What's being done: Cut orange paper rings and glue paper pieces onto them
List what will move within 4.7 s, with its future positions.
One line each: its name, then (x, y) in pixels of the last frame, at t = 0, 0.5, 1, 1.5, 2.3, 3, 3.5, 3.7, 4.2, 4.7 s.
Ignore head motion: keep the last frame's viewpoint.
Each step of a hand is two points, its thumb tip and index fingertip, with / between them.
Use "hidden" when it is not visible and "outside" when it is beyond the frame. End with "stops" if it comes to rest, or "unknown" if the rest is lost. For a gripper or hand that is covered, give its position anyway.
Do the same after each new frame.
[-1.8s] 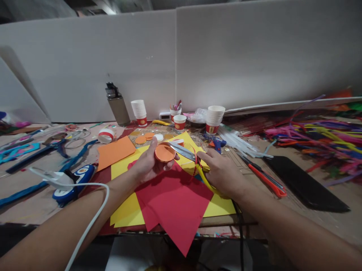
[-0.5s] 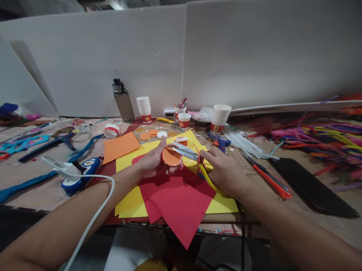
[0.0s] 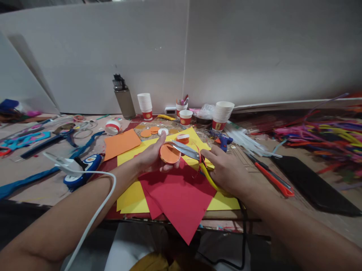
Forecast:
scissors with yellow and red handles: (200, 158) (199, 160) (211, 146) (210, 149) (219, 142) (207, 156) (207, 159) (207, 159) stops
paper ring with orange disc: (170, 154) (168, 155) (180, 144) (182, 148) (182, 148) (175, 137) (172, 137) (172, 137) (172, 137) (171, 140)
left hand: (165, 131)/(178, 158) (167, 132)/(181, 159) (177, 150)/(184, 134) (183, 162)/(186, 138) (184, 162)/(187, 138) (177, 144)/(177, 126) (177, 148)/(179, 126) (177, 148)/(178, 127) (174, 149)/(177, 128) (174, 152)/(179, 130)
right hand: (209, 163)/(201, 156) (207, 164)/(200, 159) (208, 152)/(203, 145) (205, 156)/(201, 152) (215, 145)/(210, 158) (201, 165)/(203, 166) (200, 169)/(201, 167) (201, 170)/(201, 168) (205, 170)/(206, 174) (201, 174)/(204, 175)

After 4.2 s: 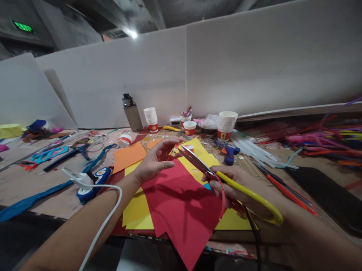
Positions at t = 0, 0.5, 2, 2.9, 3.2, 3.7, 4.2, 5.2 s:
right hand: (208, 185)/(210, 189) (204, 189)/(208, 190) (204, 191)/(215, 193) (202, 189)/(213, 193) (201, 189)/(213, 194) (202, 188)/(215, 193) (203, 192)/(217, 195) (201, 186)/(206, 191)

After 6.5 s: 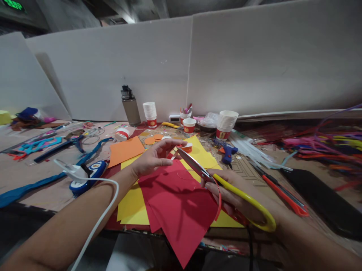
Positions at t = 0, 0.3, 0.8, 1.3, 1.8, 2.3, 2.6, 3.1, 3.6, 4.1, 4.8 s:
right hand: (201, 183)/(206, 190) (201, 183)/(207, 191) (199, 184)/(210, 191) (200, 190)/(206, 192) (199, 191)/(208, 194) (201, 192)/(208, 194) (202, 193)/(209, 194) (200, 192)/(209, 194) (203, 193)/(208, 193) stops

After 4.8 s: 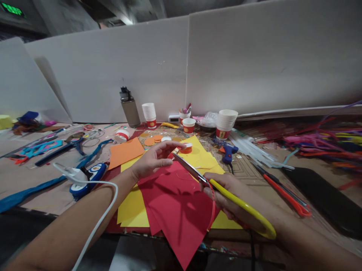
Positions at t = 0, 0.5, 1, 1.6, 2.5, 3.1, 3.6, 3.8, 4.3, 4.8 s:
scissors with yellow and red handles: (206, 181) (204, 181) (206, 170) stops
paper ring with orange disc: (172, 154) (171, 153) (168, 151) (169, 155) (172, 159) (172, 161) (172, 160) (170, 158) (171, 160) (171, 162)
left hand: (175, 162)/(183, 146) (174, 159)/(179, 144) (171, 147)/(172, 145) (175, 151)/(173, 149) (181, 157)/(182, 154) (178, 157)/(181, 157) (177, 153)/(177, 155) (174, 151)/(175, 152) (175, 153)/(176, 154) (177, 153)/(177, 157)
right hand: (203, 197)/(210, 196) (200, 192)/(207, 197) (210, 179)/(203, 173) (214, 178)/(206, 169) (217, 176)/(206, 168) (214, 174)/(206, 169) (213, 175)/(206, 169) (213, 175)/(204, 167) (212, 172)/(207, 167) (215, 175)/(208, 170)

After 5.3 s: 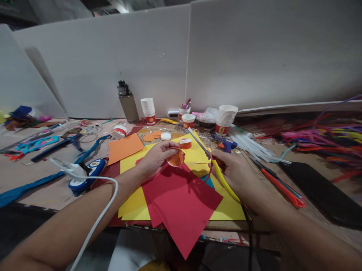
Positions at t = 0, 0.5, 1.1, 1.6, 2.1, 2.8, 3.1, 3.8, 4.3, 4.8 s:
scissors with yellow and red handles: (211, 157) (205, 160) (212, 154) (194, 146) (205, 144) (203, 149) (201, 149) (201, 149) (196, 153) (191, 160)
paper ring with orange disc: (175, 157) (176, 155) (181, 161) (174, 153) (180, 150) (187, 159) (188, 158) (167, 141) (171, 141) (163, 135)
left hand: (179, 150)/(179, 147) (178, 147)/(178, 145) (183, 154)/(186, 153) (177, 144)/(178, 146) (175, 144)/(174, 148) (181, 148)/(190, 152) unknown
right hand: (208, 164)/(204, 162) (209, 169)/(204, 160) (200, 163)/(200, 152) (181, 159)/(188, 144) (191, 151)/(195, 142) (193, 161)/(194, 143) (193, 160)/(192, 144) (193, 160)/(190, 147) (188, 166)/(184, 154) (187, 169)/(190, 175)

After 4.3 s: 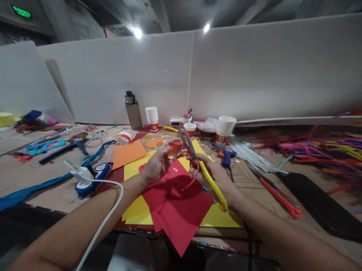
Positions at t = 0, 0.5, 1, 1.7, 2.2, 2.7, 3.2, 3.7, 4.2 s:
scissors with yellow and red handles: (197, 160) (193, 167) (193, 168) (192, 168) stops
paper ring with orange disc: (174, 148) (167, 143) (169, 145) stops
left hand: (171, 145)/(180, 140) (164, 139)/(172, 133) (166, 141)/(174, 134) (166, 142)/(175, 135) (167, 142)/(175, 137) (169, 142)/(175, 139) stops
right hand: (190, 172)/(187, 161) (189, 176)/(192, 181) (191, 179)/(191, 181) (190, 178)/(190, 182) (190, 179)/(190, 181) (187, 177)/(193, 183) (186, 179)/(193, 184) (188, 179)/(194, 184) (191, 180)/(195, 185)

